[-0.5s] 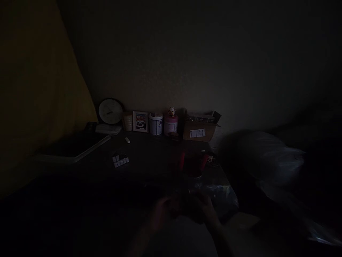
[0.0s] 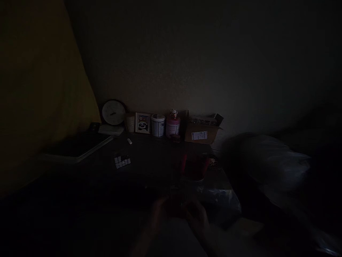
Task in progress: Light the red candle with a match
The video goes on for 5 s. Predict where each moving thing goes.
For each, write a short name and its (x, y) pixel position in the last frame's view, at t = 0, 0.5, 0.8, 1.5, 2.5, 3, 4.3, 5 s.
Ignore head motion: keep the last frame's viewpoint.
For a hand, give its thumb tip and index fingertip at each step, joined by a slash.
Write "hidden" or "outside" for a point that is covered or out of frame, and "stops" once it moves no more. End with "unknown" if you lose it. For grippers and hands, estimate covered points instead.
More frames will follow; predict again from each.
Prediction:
small matchbox: (174, 203) (174, 199) (177, 198) (178, 195) (179, 194) (178, 193) hidden (168, 187)
left hand: (168, 194)/(173, 189) (167, 192)/(170, 192) (174, 195)/(173, 187) stops
right hand: (182, 205)/(181, 205) (182, 202)/(181, 199) (185, 200)/(183, 198) (194, 190)/(191, 190) (191, 198)/(188, 193) (193, 196)/(187, 191) (197, 197)/(192, 194) unknown

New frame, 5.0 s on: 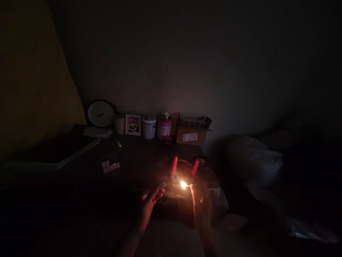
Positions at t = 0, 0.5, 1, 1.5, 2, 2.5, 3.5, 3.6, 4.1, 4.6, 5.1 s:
wooden matchstick: hidden (189, 186) (186, 186) (184, 184) (184, 174) (185, 163) (181, 156) stops
left hand: (157, 187)/(161, 184) (154, 186)/(158, 183) (154, 187)/(157, 184) (154, 185)/(157, 182) (152, 187)/(154, 183) (155, 186)/(157, 183) (152, 185)/(155, 182) (152, 184)/(155, 180) (150, 185)/(154, 182) (153, 183)/(155, 182) (154, 183)/(155, 182)

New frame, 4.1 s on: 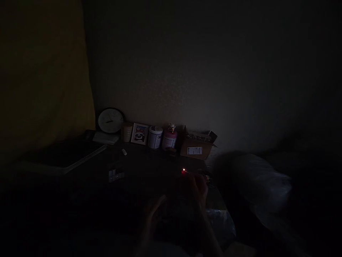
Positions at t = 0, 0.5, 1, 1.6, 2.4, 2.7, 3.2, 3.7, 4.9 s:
small matchbox: (161, 200) (161, 200) (161, 200) (163, 203) (162, 203) (162, 203) (165, 207) (169, 212) (170, 219)
wooden matchstick: (187, 172) (188, 172) (189, 172) (206, 205) (216, 185) (218, 180) hidden hidden hidden
right hand: (190, 174)/(189, 176) (192, 175)/(191, 176) (193, 175)/(193, 176) (214, 202)/(214, 208) (230, 186)/(229, 186) (222, 182)/(221, 181) (211, 169)/(210, 171) (205, 205)/(201, 210) unknown

